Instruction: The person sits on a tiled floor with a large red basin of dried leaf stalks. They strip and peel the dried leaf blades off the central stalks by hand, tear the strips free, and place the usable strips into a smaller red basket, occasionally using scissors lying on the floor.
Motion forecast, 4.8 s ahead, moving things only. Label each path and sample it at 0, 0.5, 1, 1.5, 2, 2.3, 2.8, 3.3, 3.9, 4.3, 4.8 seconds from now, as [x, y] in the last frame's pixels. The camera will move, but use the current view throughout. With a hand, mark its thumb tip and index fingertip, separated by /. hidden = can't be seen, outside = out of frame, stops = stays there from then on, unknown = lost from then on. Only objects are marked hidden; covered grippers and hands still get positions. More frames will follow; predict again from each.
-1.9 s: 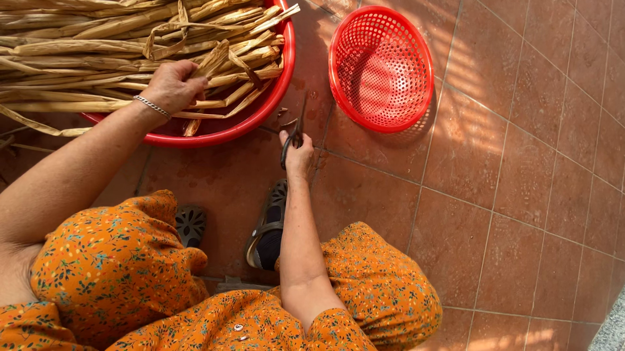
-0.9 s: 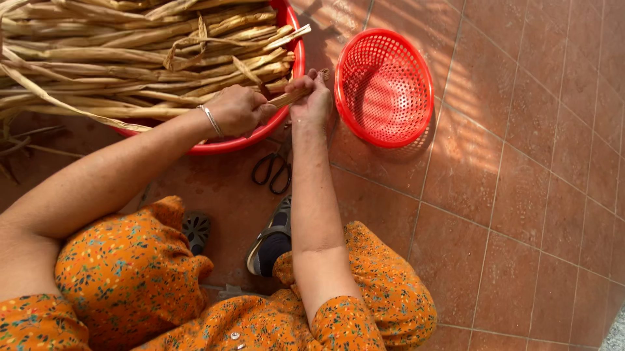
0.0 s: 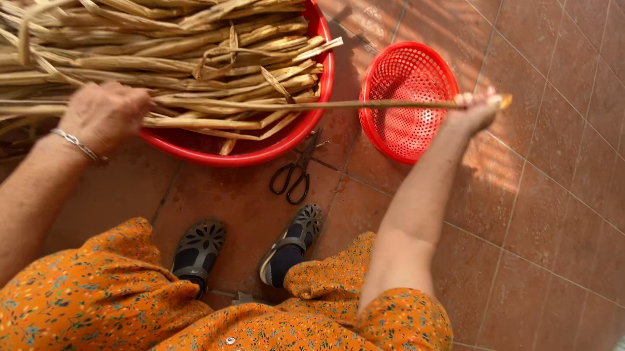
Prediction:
thin dried stalk: [244, 105] [181, 101] [191, 97] [309, 102] [360, 30] [422, 99] [411, 91] stops
thick dried stalk: hidden hidden hidden hidden hidden hidden [172, 127] [151, 117] [140, 129] [143, 91] [122, 93]
left hand: [151, 111]/[151, 110] [228, 144]/[239, 103] [221, 145]/[234, 107] [218, 147]/[229, 109] [192, 79]/[193, 32] [202, 120]/[217, 89] [228, 133]/[227, 125] [209, 116]/[209, 104] [245, 139]/[239, 109] [236, 94]/[243, 80] [215, 83]/[224, 72]
right hand: [501, 90]/[490, 92] [273, 106]/[270, 105] [269, 95]/[267, 95] [361, 8]/[366, 18] [616, 77]/[599, 63] [451, 146]/[441, 140] [412, 155]/[393, 161] [286, 124]/[273, 130] [299, 97]/[293, 92] [290, 104]/[294, 71] [273, 118]/[267, 104]

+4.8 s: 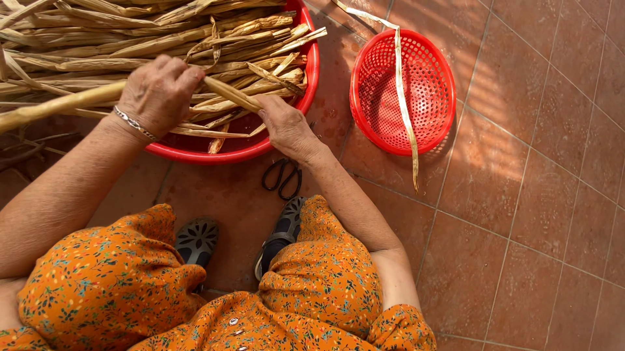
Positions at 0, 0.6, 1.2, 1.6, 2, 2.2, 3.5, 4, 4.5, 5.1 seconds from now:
thick dried stalk: [103, 95] [153, 153] [156, 136] [142, 156] [131, 148] [124, 155] [103, 66] [112, 118] [106, 144] [123, 145]
left hand: [197, 80]/[205, 69] [218, 97]/[220, 110] [220, 110]/[219, 105] [231, 130]/[237, 88] [227, 126]/[238, 94] [226, 122]/[234, 102] [196, 76]/[193, 69] [205, 92]/[193, 68] [227, 120]/[225, 106] [238, 126]/[241, 106]
right hand: [259, 114]/[252, 100] [257, 100]/[258, 101] [259, 106]/[255, 101] [254, 109]/[248, 99] [248, 108]/[242, 103] [243, 108]/[234, 102] [254, 108]/[249, 100] [250, 109]/[247, 96] [253, 110]/[249, 100] [247, 109]/[245, 106]

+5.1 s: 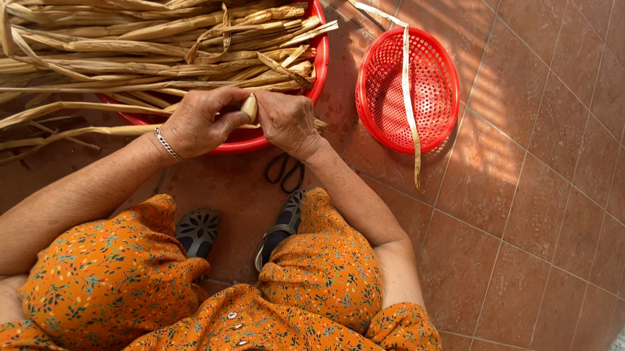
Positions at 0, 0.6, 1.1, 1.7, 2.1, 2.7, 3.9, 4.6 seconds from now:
thick dried stalk: [132, 130] [106, 106] [109, 66] [119, 107] [121, 99] [134, 111] [189, 105] [242, 137]
left hand: [247, 116]/[250, 96] [218, 99]/[206, 63] [209, 80]/[215, 65] [226, 92]/[218, 79] [232, 98]/[228, 87] [245, 113]/[253, 85] [244, 52]/[244, 1] outside/[346, 19]
right hand: [257, 100]/[254, 97] [283, 82]/[279, 80] [265, 98]/[255, 72] [267, 89]/[261, 75] [267, 88]/[268, 84] [265, 96]/[262, 89] [341, 33]/[334, 16] outside

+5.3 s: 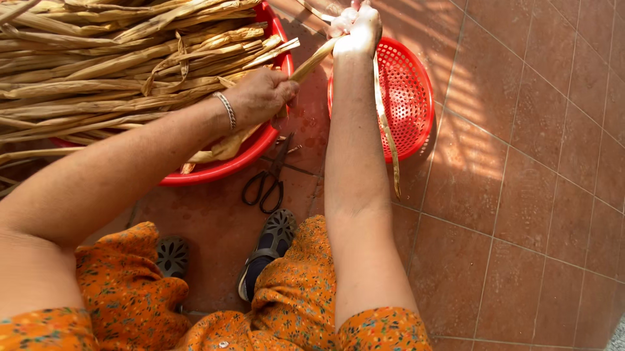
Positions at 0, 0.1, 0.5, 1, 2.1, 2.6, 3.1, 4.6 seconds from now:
thick dried stalk: [227, 146] [228, 142] [258, 137] [231, 152] [122, 127] [128, 127] [199, 110] [284, 115]
left hand: [296, 85]/[290, 104] [294, 89]/[291, 107] [268, 144]/[258, 162] [229, 169]/[212, 187] [192, 151]/[197, 113] [184, 149]/[191, 118] [218, 77]/[221, 72] [183, 123]/[157, 116]
right hand: outside/[366, 1] outside/[369, 12] [441, 52]/[432, 53] [480, 81]/[472, 72] [229, 128]/[201, 114] [213, 123]/[205, 116] [241, 99]/[245, 86] [554, 40]/[543, 40]

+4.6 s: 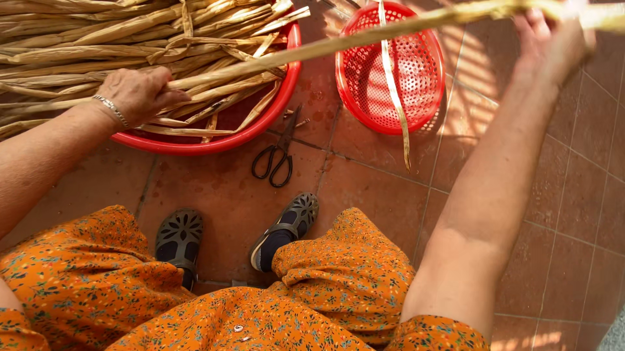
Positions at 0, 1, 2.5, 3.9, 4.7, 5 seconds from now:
thick dried stalk: [303, 53] [445, 52] [384, 38] stops
long dried stalk: hidden hidden [155, 79] [151, 90] [129, 51] [141, 94]
left hand: [191, 96]/[166, 89] outside [175, 83]/[167, 89] [214, 91]/[213, 63] [166, 36]/[181, 25] [193, 75]/[195, 85]
right hand: outside [483, 130]/[470, 124] [360, 93]/[360, 90] [261, 59]/[252, 42] [244, 73]/[242, 69] [247, 61]/[243, 57]

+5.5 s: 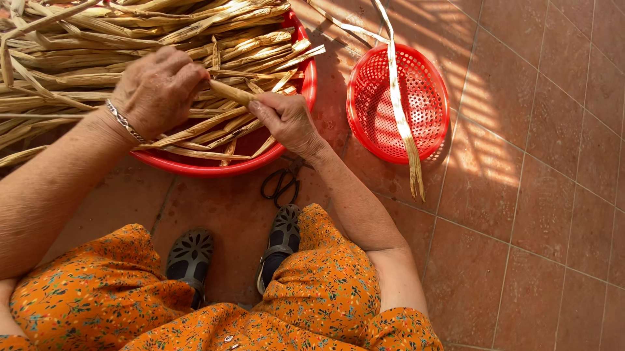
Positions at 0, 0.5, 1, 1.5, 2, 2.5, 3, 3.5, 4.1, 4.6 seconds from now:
long dried stalk: [161, 88] [177, 85] [179, 110] [169, 135] [202, 87] [255, 94] [273, 93] [275, 118] [260, 167] [252, 110]
left hand: [207, 83]/[203, 76] [212, 88]/[206, 74] [228, 102]/[230, 100] [247, 112]/[246, 97] [225, 76]/[233, 67] [304, 61]/[306, 74] [342, 36]/[334, 63] [319, 95]/[310, 113] [231, 170]/[207, 187] [151, 133]/[165, 114]
right hand: [251, 106]/[246, 101] [247, 104]/[244, 93] [257, 102]/[253, 89] [253, 103]/[251, 97] [284, 78]/[282, 59] [336, 43]/[322, 25] outside unknown

